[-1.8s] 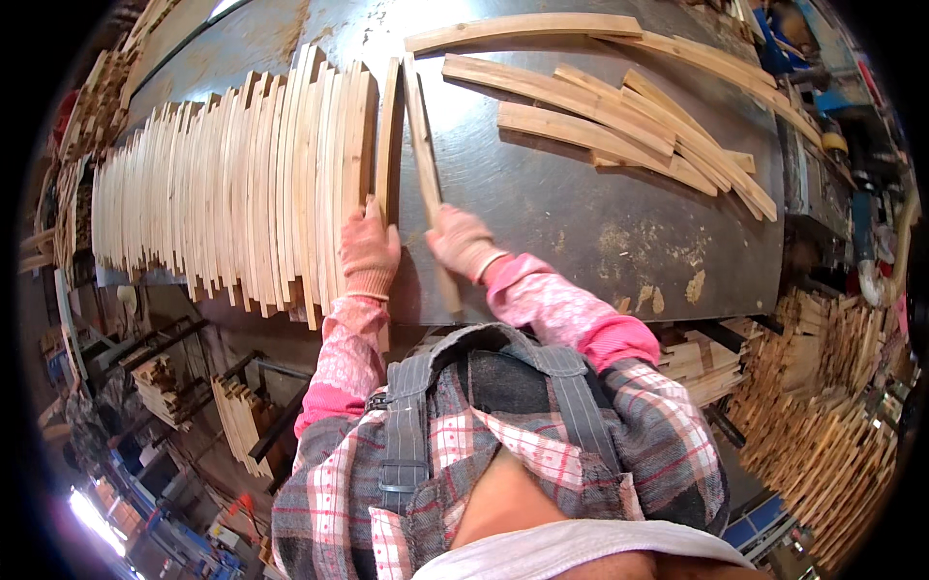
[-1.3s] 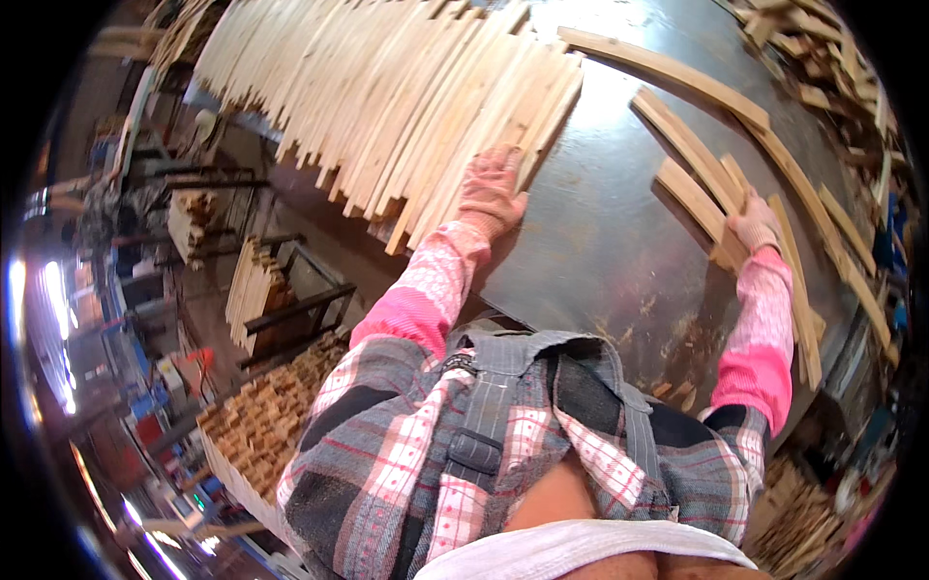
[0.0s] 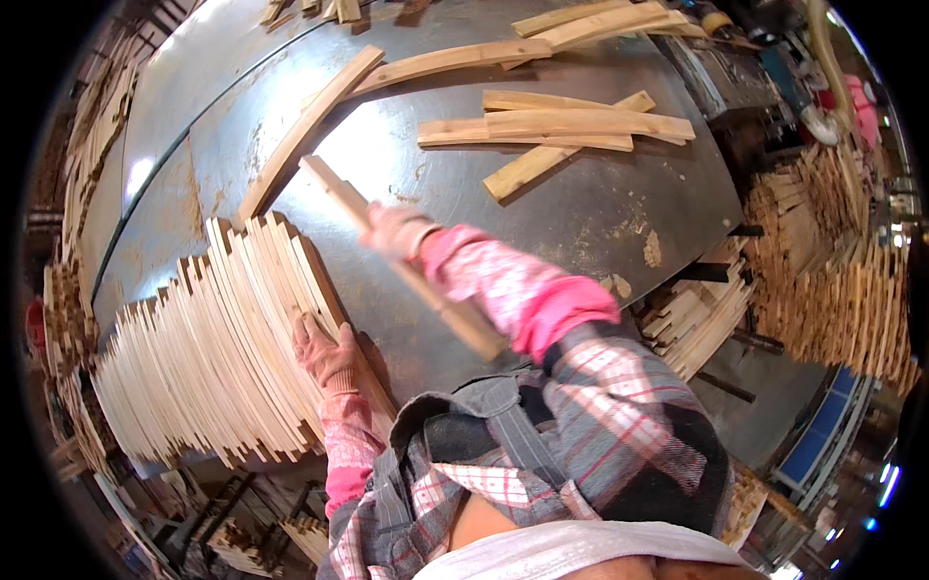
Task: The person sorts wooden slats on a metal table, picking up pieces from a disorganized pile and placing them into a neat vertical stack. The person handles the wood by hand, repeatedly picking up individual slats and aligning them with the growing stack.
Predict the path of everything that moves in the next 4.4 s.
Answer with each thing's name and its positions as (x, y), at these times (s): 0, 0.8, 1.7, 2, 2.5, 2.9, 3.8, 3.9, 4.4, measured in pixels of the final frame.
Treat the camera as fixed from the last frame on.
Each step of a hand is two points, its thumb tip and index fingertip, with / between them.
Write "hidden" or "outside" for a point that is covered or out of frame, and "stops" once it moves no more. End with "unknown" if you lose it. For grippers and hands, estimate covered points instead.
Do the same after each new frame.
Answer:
wooden slat: (399, 258) (338, 307) hidden hidden hidden hidden hidden hidden hidden
long curved wooden slat: (308, 128) (279, 110) (285, 219) (339, 247) (366, 299) (335, 297) hidden hidden hidden
pair of curved wooden slats: (566, 128) (536, 131) (379, 154) (377, 249) (385, 290) (354, 291) hidden hidden hidden
pale wooden slat: hidden hidden hidden (525, 134) (525, 134) (525, 134) (525, 134) (525, 134) (622, 201)
wooden slat: hidden hidden hidden hidden (361, 97) (361, 97) (355, 117) (341, 156) (347, 284)
yellowish wooden slat: hidden (413, 79) (413, 79) (413, 79) (413, 79) (413, 79) (368, 106) (349, 141) (344, 288)
left hand: (348, 326)/(308, 310) (262, 201)/(240, 196) (293, 240)/(315, 237) (368, 260)/(371, 253) (384, 320)/(366, 307) (370, 307)/(332, 290) (385, 175)/(401, 177) (371, 211)/(399, 206) (381, 314)/(410, 282)
right hand: (371, 240)/(382, 220) (602, 128)/(594, 115) (376, 165)/(384, 141) (395, 285)/(397, 283) (380, 293)/(396, 292) (418, 224)/(424, 228) (516, 124)/(503, 134) (526, 132)/(515, 141) (627, 205)/(623, 202)

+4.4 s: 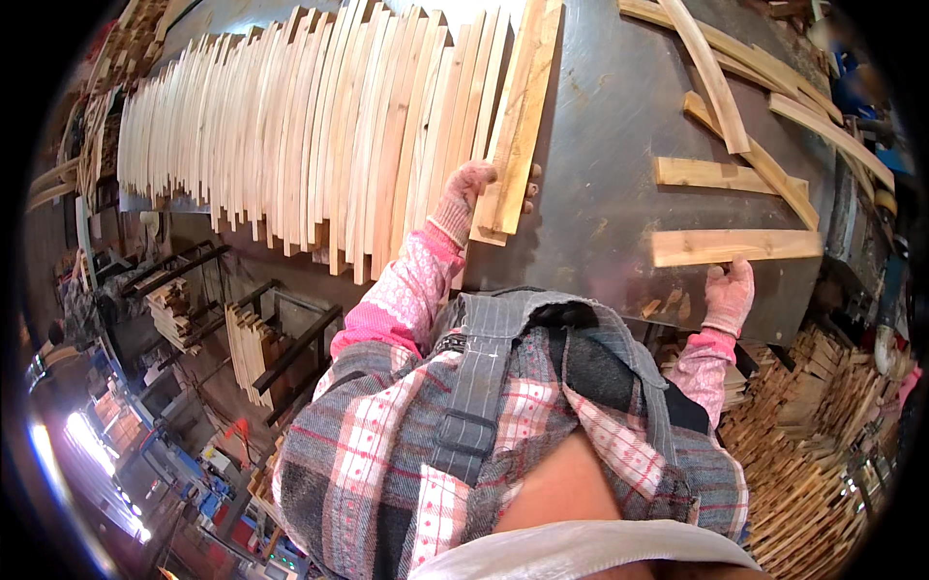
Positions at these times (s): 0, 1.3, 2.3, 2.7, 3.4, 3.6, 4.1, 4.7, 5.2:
pale wooden slat: (736, 246) (335, 141) (319, 103) (336, 104) stops
wooden slat: (508, 116) (511, 155) (474, 148) (474, 148) hidden hidden hidden hidden hidden
yellowish wooden slat: (530, 116) (515, 158) (582, 145) hidden hidden hidden hidden hidden hidden
pale curved wooden slat: (707, 65) (707, 65) (707, 65) (707, 65) (707, 65) (668, 36) (581, 53) (575, 67) (648, 92)
pale wooden slat: hidden (770, 94) (770, 94) (770, 94) (770, 94) (732, 54) (643, 34) (629, 27) (673, 30)
left hand: (488, 169)/(530, 161) (529, 206)/(535, 195) (367, 179)/(338, 171) (387, 169)/(387, 132) (491, 144)/(487, 102) (490, 142)/(487, 102) (555, 57)/(546, 58) (586, 55)/(579, 58) outside
right hand: (735, 253)/(733, 248) (532, 191)/(537, 190) (588, 222)/(592, 211) outside (548, 117)/(563, 102) (640, 89)/(673, 68) (624, 109)/(643, 95) (617, 109)/(633, 91) (644, 157)/(649, 140)

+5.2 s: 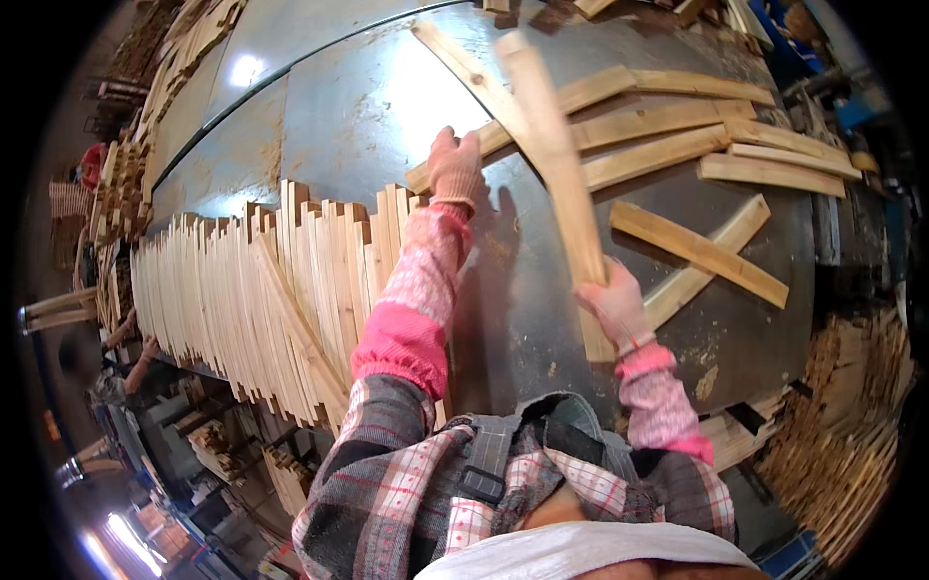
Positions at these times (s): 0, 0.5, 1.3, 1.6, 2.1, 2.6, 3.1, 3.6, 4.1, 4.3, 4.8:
tan curved wooden slat: (700, 252) (700, 252) (700, 252) (700, 252) (700, 252) (719, 254) (648, 295) (400, 259) (317, 318) (308, 321) (313, 334)
pale curved wooden slat: (569, 217) (622, 219) (611, 224) (629, 218) (506, 292) (469, 306) hidden hidden hidden hidden hidden
pale wooden slat: (556, 159) (629, 168) (620, 213) (633, 206) (497, 289) (455, 305) hidden hidden hidden hidden hidden
knotted wooden slat: (476, 84) (497, 110) (617, 224) (629, 206) (488, 289) (442, 304) hidden hidden hidden hidden hidden
long wooden slat: (515, 123) (515, 123) (534, 105) (517, 100) (470, 305) (428, 303) hidden hidden hidden hidden hidden
left hand: (476, 131)/(446, 131) (491, 138)/(498, 125) (457, 158)/(438, 128) (479, 138)/(483, 151) (483, 366)/(472, 341) (488, 334)/(466, 292) (490, 338)/(466, 300) (484, 363)/(430, 323) (332, 388)/(311, 381) (350, 363)/(320, 344) (481, 321)/(446, 287)
right hand: (582, 287)/(588, 261) (613, 277)/(618, 258) (599, 286)/(613, 262) (617, 274)/(619, 252) (501, 380)/(541, 332) (742, 262)/(749, 235) (673, 323)/(658, 302) (421, 312)/(429, 297) (497, 300)/(523, 277) (465, 316)/(490, 309) (460, 292)/(481, 290)

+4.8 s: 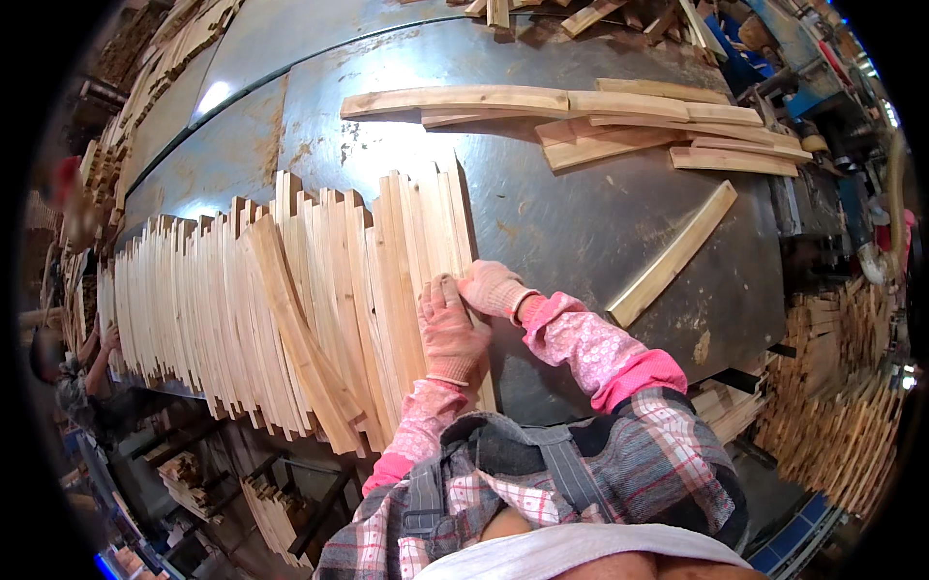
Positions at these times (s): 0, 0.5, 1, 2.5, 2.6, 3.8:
yellowish wooden slat: (675, 254) (675, 254) (675, 254) (675, 254) (675, 254) (494, 298)
pair of long curved slats: (457, 103) (448, 104) (509, 108) (489, 330) (488, 334) (477, 297)
left hand: (481, 308)/(445, 276) (480, 316)/(446, 281) (477, 321)/(442, 287) (482, 454)/(481, 437) (478, 451)/(477, 434) (515, 301)/(481, 258)
right hand: (457, 283)/(475, 283) (501, 108)/(504, 79) (595, 129)/(582, 91) (511, 411)/(527, 388) (508, 416)/(520, 397) (520, 364)/(520, 342)

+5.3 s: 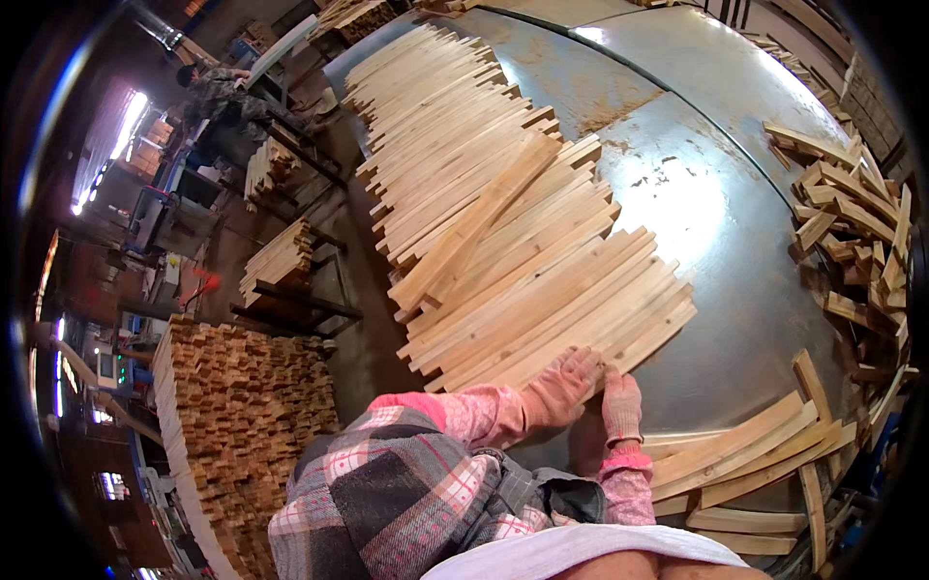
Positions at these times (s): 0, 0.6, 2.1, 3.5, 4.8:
row of aligned wooden slats: (486, 217) (456, 174) (441, 134) stops
bundle of curved wooden slats: (733, 449) (733, 449) (721, 441) (563, 297) (575, 306)
left hand: (586, 400)/(604, 365) (529, 305)/(548, 265) (673, 460)/(682, 429) (502, 284)/(511, 287) (550, 315)/(556, 319)
right hand: (612, 371)/(612, 381) (559, 272)/(566, 291) (679, 474)/(678, 472) (553, 394)/(591, 399) (558, 355)/(598, 363)

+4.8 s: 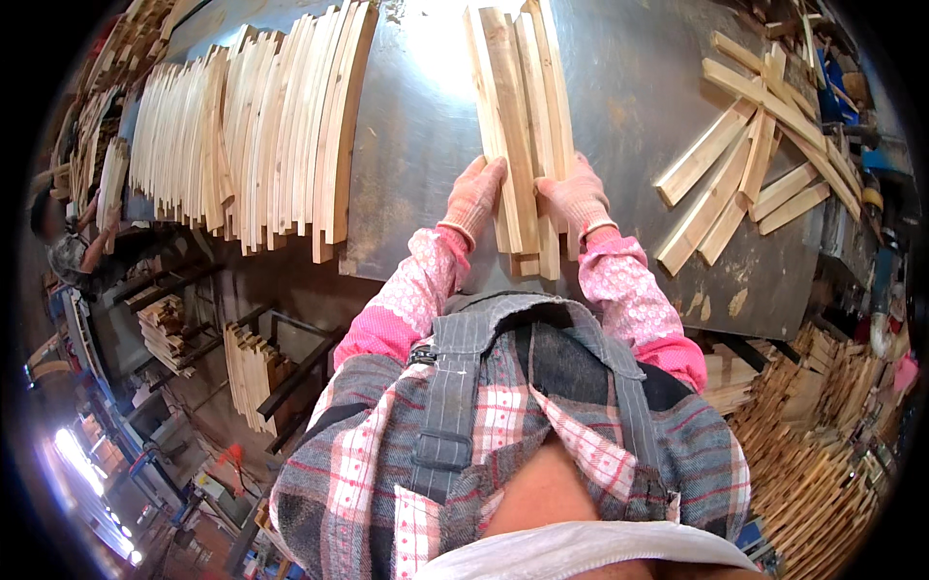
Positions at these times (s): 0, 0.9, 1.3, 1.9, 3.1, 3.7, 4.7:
bundle of curved wooden slats: (523, 133) (528, 149) (506, 148) (516, 127) (395, 120) (409, 80) (409, 80)
small bunch of wooden slats: (733, 159) (733, 159) (733, 159) (733, 159) (733, 159) (780, 140) (769, 105)
left hand: (502, 162)/(505, 162) (524, 155)/(510, 153) (501, 171)/(459, 148) (544, 138)/(469, 94) (384, 112)/(371, 97) (616, 13)/outside (703, 138)/(691, 110)
right hand: (541, 185)/(572, 162) (558, 178)/(562, 175) (526, 197)/(543, 179) (513, 175)/(539, 158) (545, 174)/(549, 164) (734, 183)/(736, 184) (707, 136)/(692, 135)

